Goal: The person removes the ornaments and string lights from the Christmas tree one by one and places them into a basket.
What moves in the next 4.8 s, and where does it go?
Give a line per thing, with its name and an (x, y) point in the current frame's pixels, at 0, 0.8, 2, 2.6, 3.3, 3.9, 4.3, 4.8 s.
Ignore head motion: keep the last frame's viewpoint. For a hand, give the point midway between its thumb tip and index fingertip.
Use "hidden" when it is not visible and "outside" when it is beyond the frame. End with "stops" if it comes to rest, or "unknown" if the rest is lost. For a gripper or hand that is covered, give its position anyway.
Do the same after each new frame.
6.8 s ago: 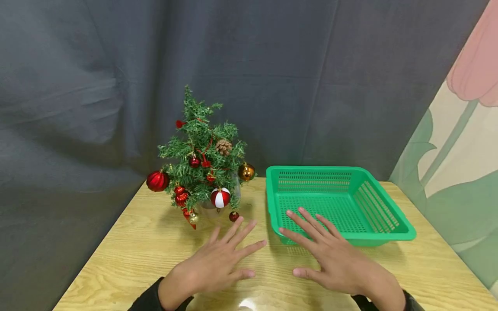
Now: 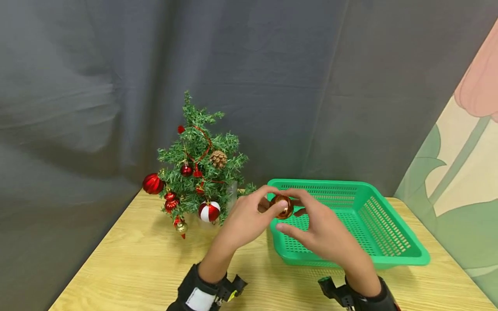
shiny gold ball ornament: (282, 206) (295, 204) (377, 161) (342, 177) (336, 215) (330, 213) stops
left hand: (291, 199) (295, 206) (287, 206) (282, 207) (276, 206) (273, 206) (269, 203) (259, 204)
right hand: (284, 208) (288, 211) (372, 168) (344, 185) (338, 223) (337, 199) (360, 171) (396, 189)

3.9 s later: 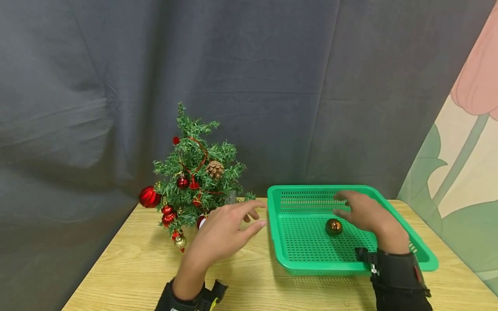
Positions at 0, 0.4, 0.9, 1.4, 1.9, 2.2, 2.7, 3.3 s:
left hand: (272, 215) (269, 212) (258, 214) (219, 185) (207, 166) (209, 156) (211, 153) (212, 152)
right hand: (339, 205) (361, 175) (399, 194) (371, 210) (339, 193) (323, 193) (316, 200) (314, 202)

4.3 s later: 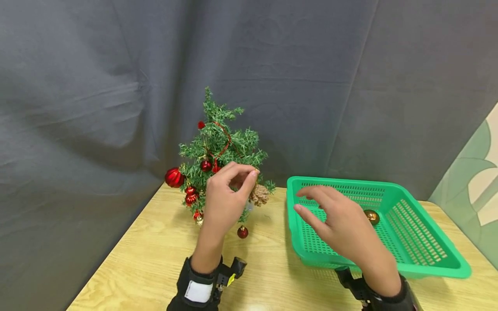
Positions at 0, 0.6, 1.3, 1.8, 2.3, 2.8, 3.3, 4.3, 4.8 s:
pine cone ornament: hidden (282, 203) (287, 207) (293, 201) (298, 199) (296, 198) (303, 194) (394, 157) (367, 170)

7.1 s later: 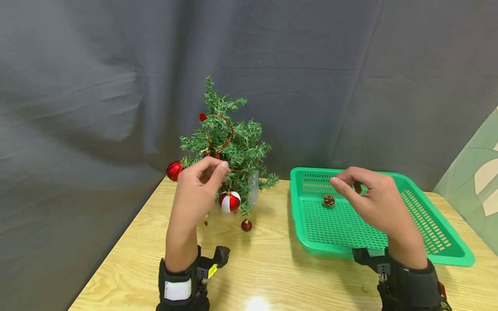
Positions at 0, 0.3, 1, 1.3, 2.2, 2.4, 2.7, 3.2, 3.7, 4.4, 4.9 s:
red and white ball ornament: (230, 201) (230, 201) (230, 201) (228, 202) (229, 201) (231, 202) (234, 198) (249, 208) (289, 226) (296, 218) (301, 218)
left hand: (233, 168) (212, 167) (233, 185) (235, 187) (234, 184) (235, 183) (239, 182) (256, 187) (288, 203) (303, 205) (315, 209)
right hand: (340, 188) (310, 191) (244, 183) (239, 184) (241, 183) (242, 182) (246, 180) (261, 194) (299, 209) (314, 197) (320, 193)

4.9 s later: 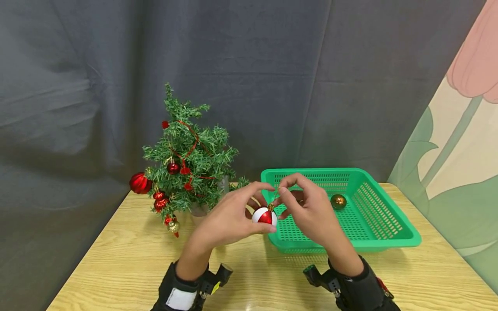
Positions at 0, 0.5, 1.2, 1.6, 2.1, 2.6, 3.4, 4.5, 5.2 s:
red and white ball ornament: (265, 219) (261, 203) (263, 192) (265, 196) (282, 184) (362, 146) (389, 141) (341, 202) (341, 202)
left hand: (280, 208) (275, 196) (269, 181) (264, 174) (263, 170) (260, 176) (251, 177) (249, 177) (244, 183)
right hand: (284, 193) (283, 197) (271, 195) (268, 196) (287, 184) (362, 146) (389, 142) (349, 185) (365, 156)

